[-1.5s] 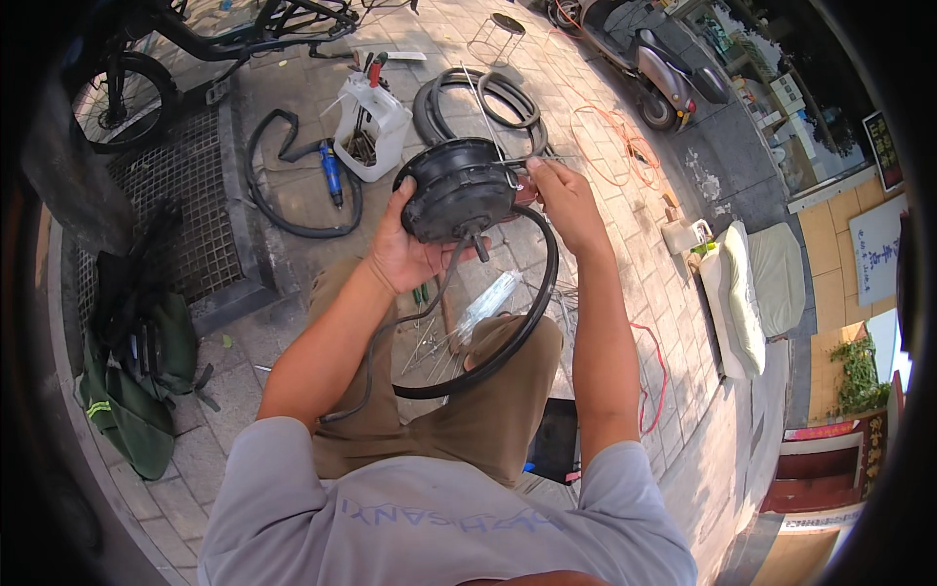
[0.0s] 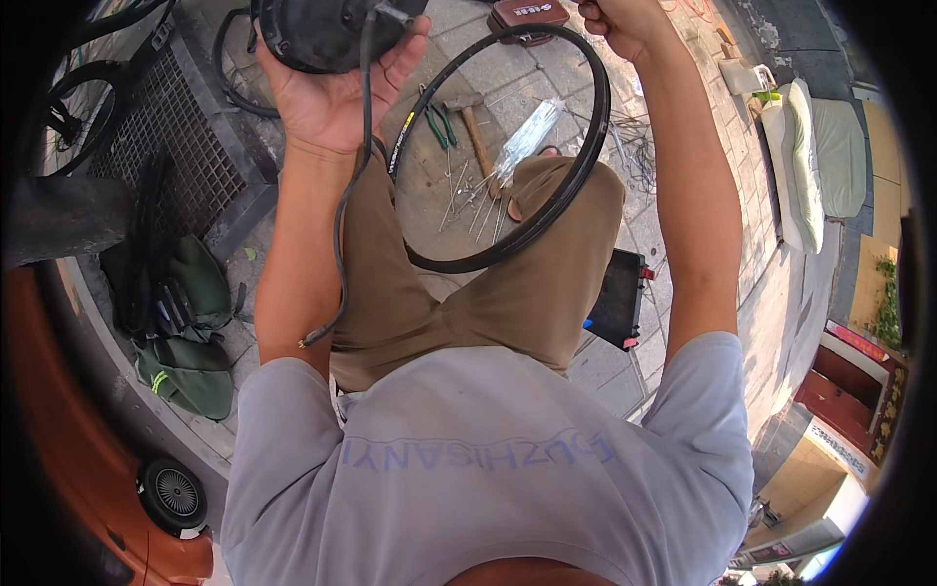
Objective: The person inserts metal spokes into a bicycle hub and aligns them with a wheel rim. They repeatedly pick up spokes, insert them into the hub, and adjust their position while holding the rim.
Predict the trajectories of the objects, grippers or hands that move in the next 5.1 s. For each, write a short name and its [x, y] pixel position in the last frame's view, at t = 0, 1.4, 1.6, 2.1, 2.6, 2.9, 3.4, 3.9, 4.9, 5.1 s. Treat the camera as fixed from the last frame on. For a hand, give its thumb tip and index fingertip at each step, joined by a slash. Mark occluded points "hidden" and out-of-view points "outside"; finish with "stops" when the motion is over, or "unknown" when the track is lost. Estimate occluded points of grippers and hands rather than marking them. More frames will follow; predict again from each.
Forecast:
black hub motor with cable: [337, 26] [273, 28] [278, 34] [350, 7] [381, 3] outside [317, 1] [310, 7] [296, 9] [302, 10]
silver metal spoke: hidden hidden [439, 198] [624, 150] [651, 102] [576, 64] [477, 44] [524, 25] [473, 13] outside
left hand: [262, 32]/outside [257, 64]/[309, 48] [270, 70]/[314, 60] [250, 64]/[371, 2] [291, 45]/outside [277, 56]/outside [249, 74]/[360, 3] [223, 99]/[340, 23] [219, 113]/[331, 22] [221, 95]/[337, 14]
right hand: outside [463, 204]/[461, 205] [468, 189]/[463, 186] [608, 181]/[610, 181] [614, 71]/[625, 55] [510, 9]/outside outside outside outside outside

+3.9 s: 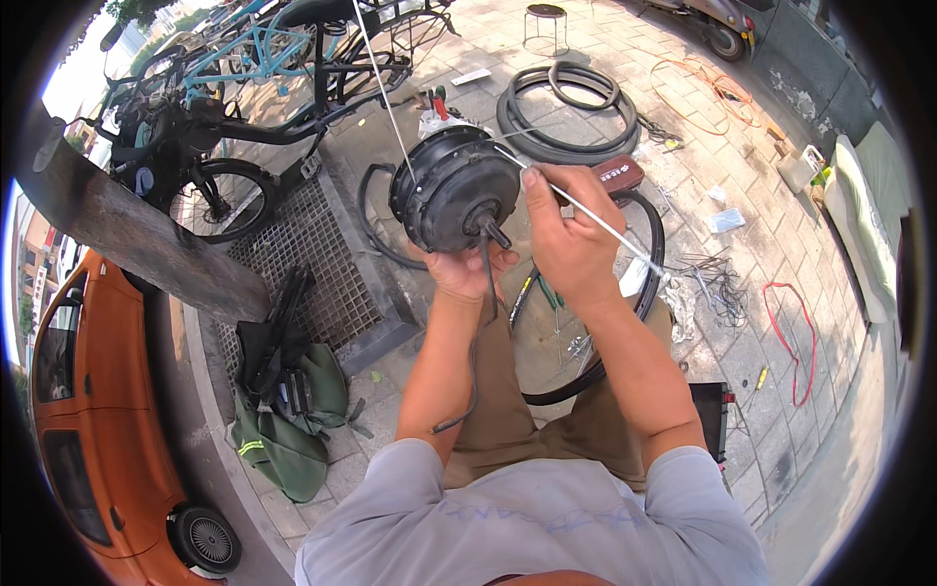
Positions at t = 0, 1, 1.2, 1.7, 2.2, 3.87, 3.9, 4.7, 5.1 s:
black hub motor with cable: [455, 189] [446, 188] [450, 190] [459, 189] [490, 186] [500, 191] [498, 190] [516, 193] [553, 214]
silver metal spoke: [384, 88] [427, 99] [440, 100] [445, 92] [465, 125] [421, 218] [420, 216] [437, 218] [512, 265]
silver metal spoke: [515, 132] [501, 127] [511, 128] [512, 137] [441, 111] [412, 125] [409, 124] [426, 118] [546, 109]
silver metal spoke: [583, 209] [555, 204] [583, 176] [563, 238] [598, 243] [595, 197] [595, 195] [581, 175] [591, 151]
left hand: [397, 242]/[475, 202] [392, 251]/[469, 201] [395, 239]/[472, 195] [407, 231]/[481, 193] [428, 224]/[506, 180] [433, 232]/[519, 197] [432, 232]/[518, 196] [446, 224]/[532, 199] [485, 244]/[558, 217]
right hand: [529, 189]/[539, 172] [515, 171]/[524, 166] [532, 168]/[540, 159] [542, 204]/[540, 185] [473, 73]/[450, 62] [647, 245]/[627, 227] [645, 244]/[625, 227] [614, 231]/[612, 226] [624, 206]/[618, 207]

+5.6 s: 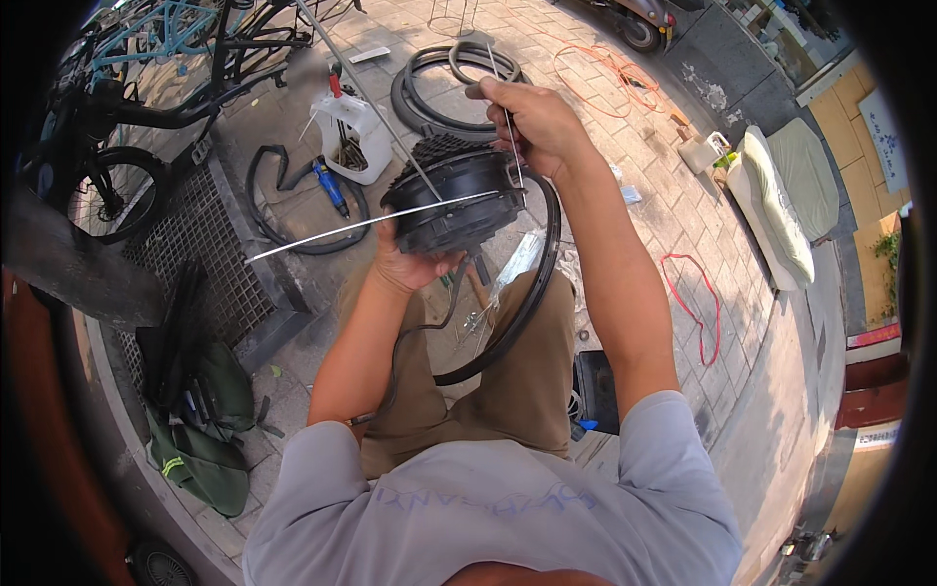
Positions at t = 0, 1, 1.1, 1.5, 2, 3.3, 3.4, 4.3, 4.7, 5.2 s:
black hub motor with cable: [452, 198] [383, 163] [373, 164] [331, 187] [331, 187] [344, 163] [347, 167] [330, 170] [322, 172] [319, 185]
silver metal spoke: [366, 223] [271, 184] [260, 189] [218, 201] hidden [235, 199] [239, 201] [226, 211] [217, 219] [208, 247]
silver metal spoke: [373, 105] [249, 118] [244, 129] [203, 144] hidden [212, 137] [215, 143] [199, 152] [188, 158] [154, 183]
silver metal spoke: [507, 117] [470, 94] [455, 97] hidden hidden [409, 95] [421, 93] [385, 88] [383, 89] [368, 121]
silver metal spoke: hidden hidden hidden hidden hidden [579, 250] [590, 243] [434, 182] [406, 172] [417, 189]
left hand: [371, 216]/[457, 189] [322, 202]/[405, 168] [316, 204]/[394, 173] [292, 211]/[368, 160] [307, 213]/[365, 169] [305, 202]/[372, 144] [309, 200]/[379, 142] [316, 223]/[374, 153] [304, 220]/[367, 150] [290, 230]/[353, 189]
right hand: [482, 87]/[477, 105] [512, 56]/[495, 72] [496, 86]/[473, 107] [569, 170]/[561, 173] [515, 288]/[515, 284] [598, 240]/[592, 238] [604, 234]/[602, 230] [475, 230]/[463, 200] [444, 214]/[432, 189] [453, 221]/[434, 205]

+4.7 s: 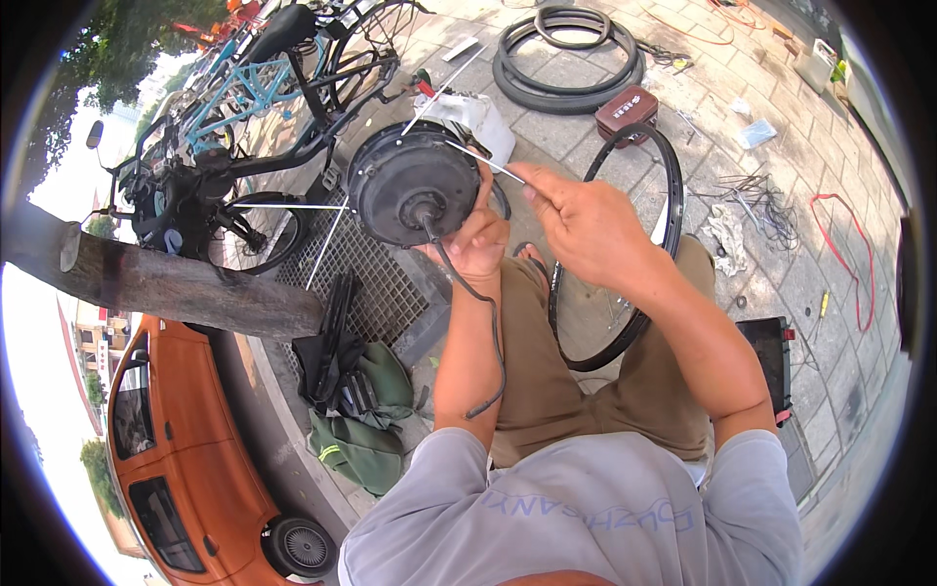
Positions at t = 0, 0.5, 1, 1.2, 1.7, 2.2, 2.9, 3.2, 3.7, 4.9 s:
black hub motor with cable: [414, 183] [415, 195] [442, 186] [441, 183] [430, 177] [432, 177] [452, 182] [442, 178] [422, 188] [458, 176]
silver metal spoke: [326, 246] [325, 270] [347, 248] [341, 250] [323, 239] [330, 232] [360, 250] [351, 249] [339, 261] [360, 224]
silver metal spoke: [286, 205] [262, 231] [273, 198] [278, 197] [270, 190] [286, 177] [351, 182] [345, 181] [331, 197] [365, 163]
silver metal spoke: [444, 91] [442, 124] [504, 99] [501, 98] hidden hidden [508, 106] [472, 115] [450, 128] hidden
silver metal spoke: [490, 164] [501, 179] [536, 175] [538, 172] [519, 175] [518, 166] [526, 162] [542, 199] [514, 175] [515, 139]
left hand: [408, 230]/[454, 151] [399, 240]/[450, 191] [407, 233]/[459, 197] [409, 227]/[460, 193] [396, 233]/[456, 154] [403, 243]/[464, 153] [420, 202]/[450, 143] [424, 223]/[472, 151] [399, 239]/[443, 159] [432, 213]/[486, 152]
right hand: [538, 198]/[524, 173] [543, 205]/[527, 190] [563, 200]/[548, 181] [569, 190]/[558, 178] [542, 204]/[534, 184] [536, 193]/[531, 182] [540, 181]/[542, 183] [571, 256]/[568, 262] [549, 237]/[554, 207] [490, 111]/[501, 126]

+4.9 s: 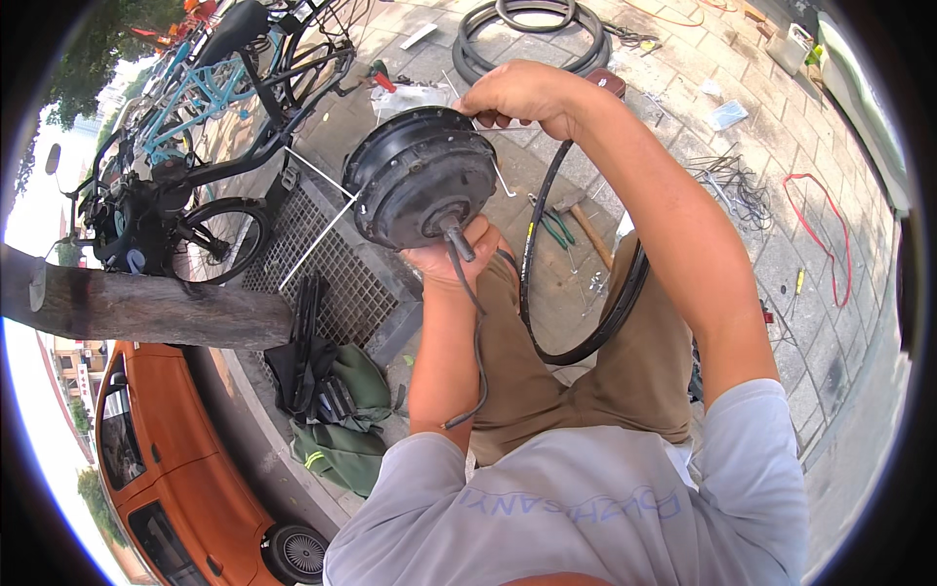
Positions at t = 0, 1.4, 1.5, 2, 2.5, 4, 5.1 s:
black hub motor with cable: [420, 179] [369, 193] [366, 195] [393, 183] [398, 170] [405, 171] [407, 173]
silver metal spoke: [319, 239] [305, 260] [304, 263] [317, 249] [326, 232] stops
silver metal spoke: hidden [399, 113] [393, 111] [374, 46] [269, 140] [296, 137] [291, 142]
silver metal spoke: [480, 135] [429, 119] [408, 124] hidden hidden [459, 117] [458, 52]
left hand: [394, 221]/[450, 151] [365, 231]/[406, 153] [364, 232]/[402, 155] [372, 234]/[422, 159] [375, 223]/[429, 145] [385, 222]/[443, 147] [402, 218]/[448, 145]
right hand: [452, 107]/[465, 121] [423, 71]/[441, 90] [414, 59]/[424, 81] [332, 75]/[370, 84] [309, 140]/[329, 125] [464, 104]/[449, 124] [449, 57]/[453, 81]

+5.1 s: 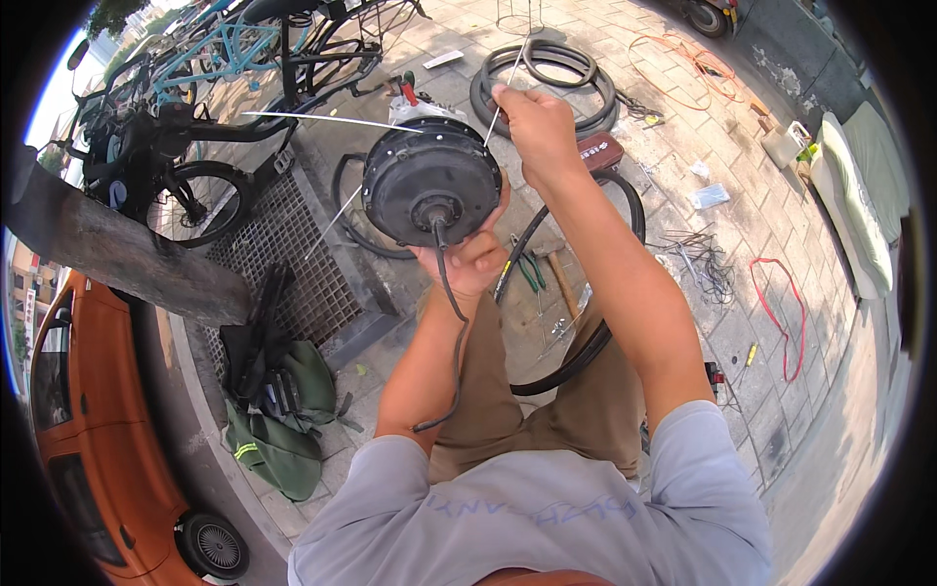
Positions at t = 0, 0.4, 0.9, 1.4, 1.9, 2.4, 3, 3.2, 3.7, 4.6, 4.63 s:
black hub motor with cable: [432, 182] [438, 185] [440, 188] [436, 182] [464, 185] [446, 185] [441, 193] [449, 194] [503, 144] [436, 184] [437, 184]
silver metal spoke: [334, 220] [335, 222] [334, 232] [333, 223] [355, 207] [353, 211] [337, 228] [331, 219] hidden hidden hidden
silver metal spoke: [334, 119] [341, 115] [335, 127] [338, 116] [358, 101] [351, 125] [337, 135] [345, 121] [404, 131] hidden hidden
silver metal spoke: [507, 88] [528, 93] [517, 121] [554, 142] [402, 74] [382, 100] [373, 105] [402, 96] hidden hidden hidden
left hand: [417, 222]/[475, 167] [402, 226]/[476, 173] [415, 230]/[486, 171] [412, 223]/[476, 167] [418, 218]/[492, 169] [416, 219]/[488, 175] [407, 228]/[467, 205] [402, 211]/[490, 186] [385, 177]/[499, 150] [353, 201]/[430, 142] [363, 195]/[431, 142]
right hand: [498, 90]/[493, 112] [523, 94]/[515, 116] [519, 96]/[518, 120] [571, 122]/[553, 135] [443, 111]/[451, 104] [502, 186]/[502, 124] [477, 253]/[479, 142] [485, 256]/[497, 141] [550, 187]/[523, 80] [638, 145]/[647, 134] [645, 172]/[655, 165]

